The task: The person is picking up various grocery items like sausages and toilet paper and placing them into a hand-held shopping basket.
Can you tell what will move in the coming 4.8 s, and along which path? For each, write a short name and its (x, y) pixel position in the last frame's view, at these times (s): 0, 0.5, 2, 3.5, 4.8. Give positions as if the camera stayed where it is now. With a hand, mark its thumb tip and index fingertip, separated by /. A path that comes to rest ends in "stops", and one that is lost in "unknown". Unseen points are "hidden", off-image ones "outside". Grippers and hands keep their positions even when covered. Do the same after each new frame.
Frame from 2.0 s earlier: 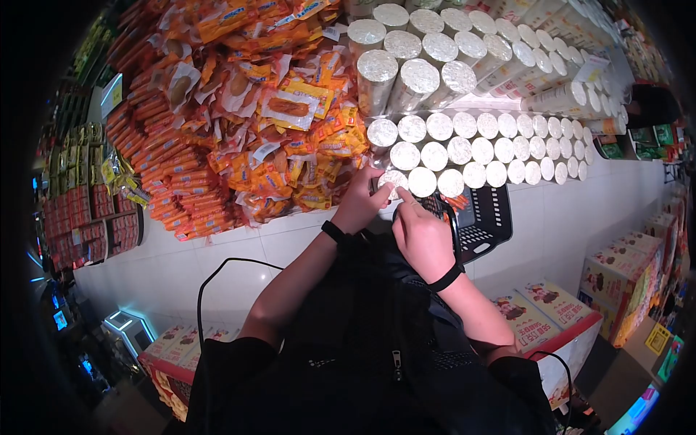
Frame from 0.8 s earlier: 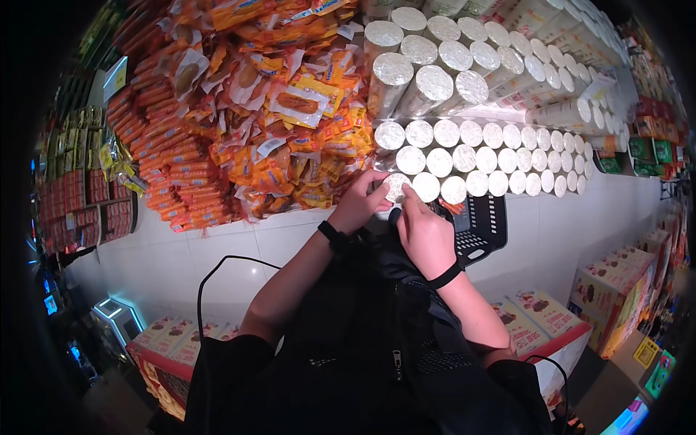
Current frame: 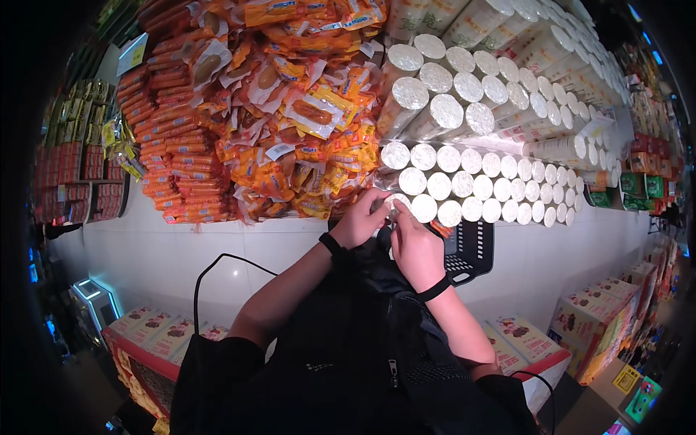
black plastic shopping basket: (457, 246) (457, 246) (457, 246) (482, 270) (490, 256)
left hand: (388, 207)/(390, 198) (389, 207)/(391, 199) (388, 206)/(389, 197) (454, 273)/(436, 259) (439, 265)/(435, 258)
right hand: (399, 231)/(401, 219) (401, 228)/(403, 209) (399, 232)/(402, 221) (441, 333)/(442, 333) (507, 329)/(506, 326)

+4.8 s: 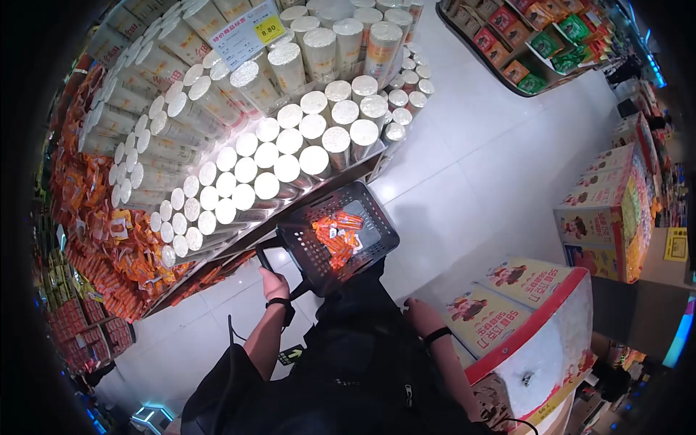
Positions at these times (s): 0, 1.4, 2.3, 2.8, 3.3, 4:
black plastic shopping basket: (338, 236) (352, 214) stops
left hand: (276, 274)/(268, 270) (432, 152)/(423, 150) (399, 33)/(378, 28) (392, 32)/(366, 31) (387, 33)/(368, 31) (386, 40)/(367, 35)
right hand: (406, 310)/(408, 305) (476, 102)/(472, 102) (421, 42)/(403, 27) (418, 42)/(398, 30) (413, 49)/(397, 34) (412, 54)/(399, 35)

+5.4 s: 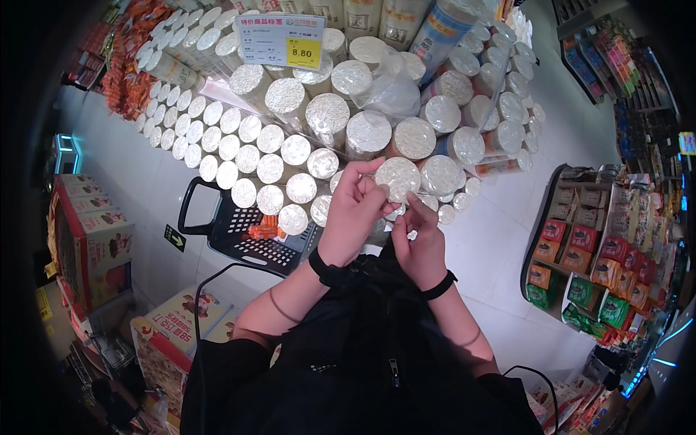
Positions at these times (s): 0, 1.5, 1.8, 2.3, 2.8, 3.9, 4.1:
left hand: (386, 189)/(383, 163) (427, 226)/(418, 246) (437, 195)/(436, 231) (438, 189)/(440, 226) (438, 188)/(442, 227) (439, 188)/(449, 222) (439, 188)/(450, 221)
right hand: (399, 222)/(412, 194) (446, 215)/(450, 192) (450, 214)/(449, 190) (452, 212)/(448, 188) (457, 206)/(452, 186) (459, 214)/(457, 189) (459, 215)/(457, 191)

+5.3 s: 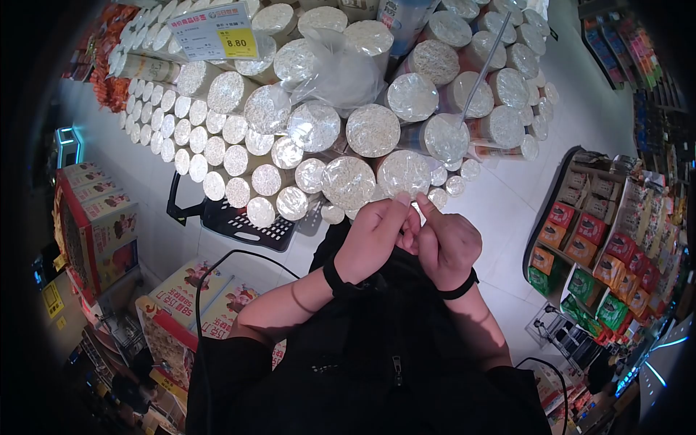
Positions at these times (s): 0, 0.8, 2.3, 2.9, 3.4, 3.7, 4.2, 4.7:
left hand: (403, 195)/(414, 230) (403, 194)/(413, 230) (441, 270)/(440, 268) (399, 336)/(392, 336) (347, 387)/(343, 386) (322, 388)/(319, 388) (232, 365)/(230, 365) (182, 313)/(181, 310)
right hand: (425, 223)/(422, 195) (426, 221)/(421, 194) (442, 264)/(439, 259) (421, 302)/(420, 299) (377, 354)/(377, 350) (349, 356)/(349, 351) (254, 337)/(253, 333) (232, 285)/(234, 280)

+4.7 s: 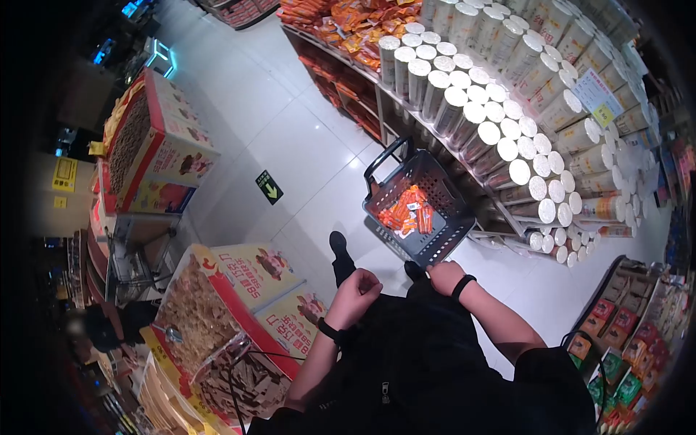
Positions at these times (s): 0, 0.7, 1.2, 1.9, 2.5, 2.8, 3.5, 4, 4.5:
left hand: (380, 286)/(374, 283) (321, 168)/(323, 169) (358, 107)/(365, 118) (385, 47)/(402, 62) (400, 51)/(413, 64) (399, 57)/(413, 71) (397, 51)/(410, 62) (379, 67)/(385, 82) (394, 121)/(398, 132)
right hand: (433, 277)/(432, 274) (368, 267)/(373, 265) (383, 197)/(383, 198) (422, 83)/(415, 81) (427, 79)/(420, 76) (429, 75)/(420, 73) (430, 80)/(420, 78) (421, 106)/(411, 98) (450, 215)/(448, 207)

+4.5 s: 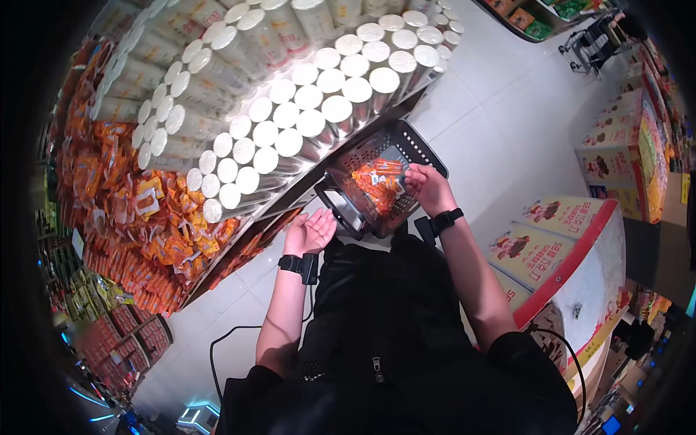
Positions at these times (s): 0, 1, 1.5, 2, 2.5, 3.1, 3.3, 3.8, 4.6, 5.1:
black plastic shopping basket: (385, 177) (384, 177) (359, 213) (299, 265) (263, 298) (231, 324) (218, 335) (215, 347) (225, 343) (213, 352)
left hand: (307, 214)/(320, 210) (338, 345)/(340, 344) (347, 376)/(350, 373) (300, 384)/(303, 381) (236, 383)/(238, 382) (190, 369)/(193, 367) (181, 367)/(183, 365) (191, 371)/(194, 368) (197, 376)/(197, 377) (190, 379)/(191, 378)
right hand: (420, 167)/(410, 167) (353, 222)/(354, 216) (322, 225)/(332, 232) (280, 298)/(283, 302) (236, 331)/(247, 330) (216, 353)/(221, 353) (205, 364)/(209, 365) (193, 388)/(194, 383) (268, 395)/(271, 395) (224, 388)/(226, 385)

